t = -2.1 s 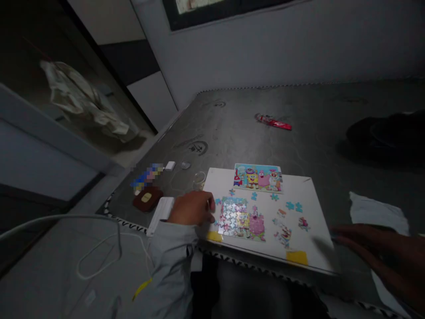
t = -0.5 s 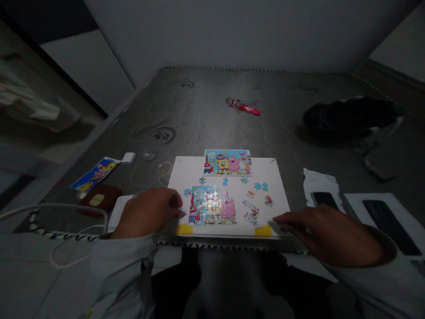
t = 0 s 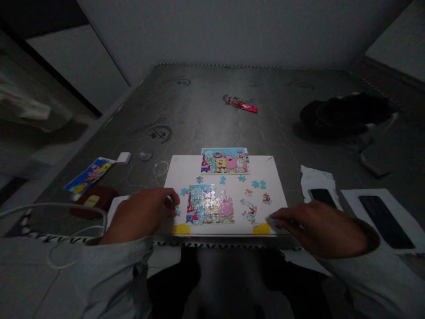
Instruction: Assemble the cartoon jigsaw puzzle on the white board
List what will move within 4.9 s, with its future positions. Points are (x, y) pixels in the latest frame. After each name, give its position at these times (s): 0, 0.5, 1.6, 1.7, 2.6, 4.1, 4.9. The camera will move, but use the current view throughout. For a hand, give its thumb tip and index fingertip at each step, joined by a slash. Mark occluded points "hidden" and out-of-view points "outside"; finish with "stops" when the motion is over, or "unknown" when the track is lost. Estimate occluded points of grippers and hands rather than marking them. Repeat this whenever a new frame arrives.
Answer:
white and green patterned puzzle piece: (267, 198) (267, 198) (263, 196) (269, 196) (270, 204) hidden (223, 221)
left hand: (169, 211)/(175, 207) (163, 210)/(174, 206) (168, 208)/(172, 206) (167, 208)/(172, 206) (172, 210)/(172, 208) (209, 222)/(212, 216) (206, 221)/(213, 218)
right hand: (281, 221)/(269, 220) (271, 213)/(273, 216) (266, 197)/(263, 194) (273, 198)/(270, 193) (273, 205)/(276, 205) (245, 219)/(243, 225) (231, 221)/(231, 220)

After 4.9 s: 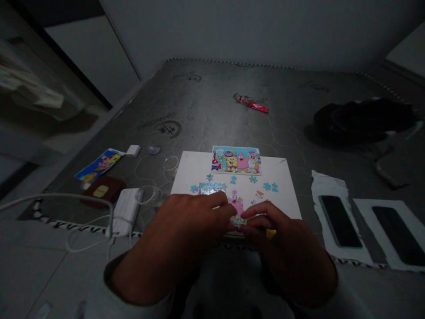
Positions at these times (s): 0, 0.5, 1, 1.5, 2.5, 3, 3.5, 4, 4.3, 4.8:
left hand: (219, 220)/(225, 218) (212, 218)/(228, 216) (211, 216)/(230, 215) (215, 218)/(228, 221) (211, 219)/(229, 222) (210, 218)/(223, 223) (211, 220)/(224, 224) (217, 226)/(228, 223) (223, 223)/(227, 218) (221, 217)/(220, 216)
right hand: (246, 223)/(246, 221) (246, 228)/(237, 217) (247, 228)/(240, 218) (242, 231)/(247, 221) (242, 228)/(241, 218) (242, 231)/(242, 224) (237, 233)/(243, 230) (239, 231)/(246, 235) (247, 227)/(243, 225) (249, 225)/(247, 216)

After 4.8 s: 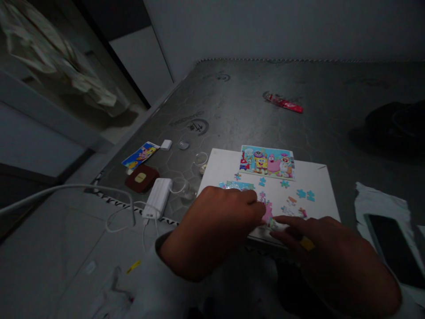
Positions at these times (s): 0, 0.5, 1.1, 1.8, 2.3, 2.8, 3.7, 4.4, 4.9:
white and green patterned puzzle piece: (277, 226) (297, 214) (313, 215) (308, 215) (303, 222) (296, 219) hidden hidden (302, 200)
left hand: (253, 217)/(251, 216) (246, 205)/(241, 208) (244, 204)/(240, 206) (242, 205)/(237, 207) (227, 205)/(241, 204) (226, 203)/(236, 204) (224, 204)/(235, 206) (225, 203)/(234, 205) (223, 206)/(229, 207)
right hand: (282, 231)/(277, 222) (301, 220)/(301, 213) (320, 220)/(316, 212) (314, 220)/(310, 213) (308, 225)/(306, 217) (298, 224)/(300, 217) (292, 209)/(289, 214) (284, 213)/(281, 206) (312, 201)/(305, 198)

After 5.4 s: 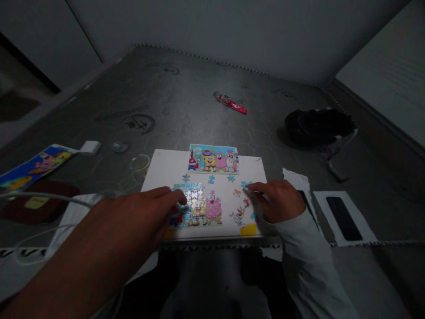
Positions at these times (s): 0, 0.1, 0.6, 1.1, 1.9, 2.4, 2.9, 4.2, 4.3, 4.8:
white and green patterned puzzle piece: (247, 191) (252, 189) (255, 200) (256, 204) (256, 203) (256, 202) (256, 203) hidden hidden hidden
left hand: (161, 219)/(174, 215) (160, 219)/(174, 215) (163, 219)/(176, 215) (163, 219)/(175, 216) (139, 201)/(156, 195) (140, 203)/(150, 196) unknown
right hand: (254, 192)/(248, 189) (259, 192)/(253, 188) (259, 203)/(258, 197) (257, 207)/(257, 202) (257, 206)/(260, 203) (258, 206)/(259, 202) (257, 206)/(259, 202) (246, 197)/(249, 189) (240, 197)/(243, 188) (243, 213)/(246, 203)

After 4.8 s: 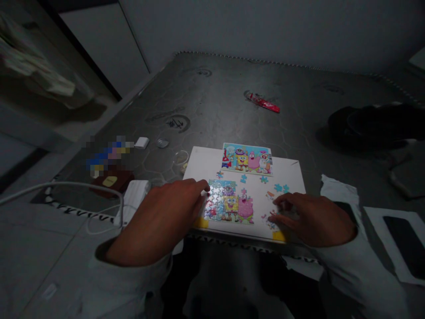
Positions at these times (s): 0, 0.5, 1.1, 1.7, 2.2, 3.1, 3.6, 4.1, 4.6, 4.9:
light blue puzzle piece: (220, 175) (220, 175) (220, 175) (220, 175) (216, 171) (235, 179) (238, 185) (236, 180) (212, 174) (205, 174)
left hand: (204, 195)/(205, 193) (203, 196)/(203, 193) (203, 195)/(203, 192) (195, 193)/(196, 192) (220, 175)/(217, 172) (234, 178)/(237, 177) (237, 183)/(240, 184) (234, 178)/(240, 175) (212, 169)/(210, 168) (205, 171)/(202, 171)
right hand: (275, 216)/(278, 206) (284, 210)/(281, 207) (294, 224)/(292, 222) (291, 223)/(291, 223) (288, 214)/(291, 219) (290, 217)/(289, 218) stops

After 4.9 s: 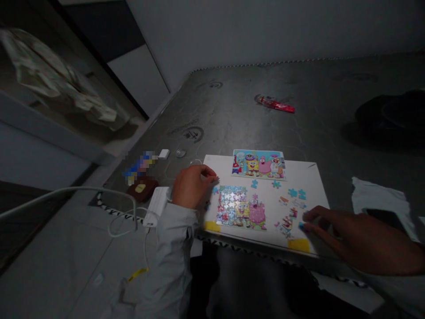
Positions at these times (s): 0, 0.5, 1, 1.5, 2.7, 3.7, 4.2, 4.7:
blue puzzle piece with dark purple tabs: (208, 205) (208, 205) (208, 205) (207, 202) (252, 195) (261, 191) (279, 198) (277, 197)
left hand: (216, 177)/(214, 177) (214, 191)/(212, 186) (212, 190)/(209, 188) (206, 209)/(207, 198) (248, 194)/(254, 190) (258, 190)/(257, 192) (282, 209)/(275, 212) (281, 208)/(273, 213)
right hand: (309, 225)/(305, 224) (306, 224)/(305, 224) (307, 224)/(305, 224) (307, 224)/(305, 222) (269, 212)/(266, 209) (269, 214)/(265, 205) (286, 201)/(280, 204) (294, 201)/(283, 187)

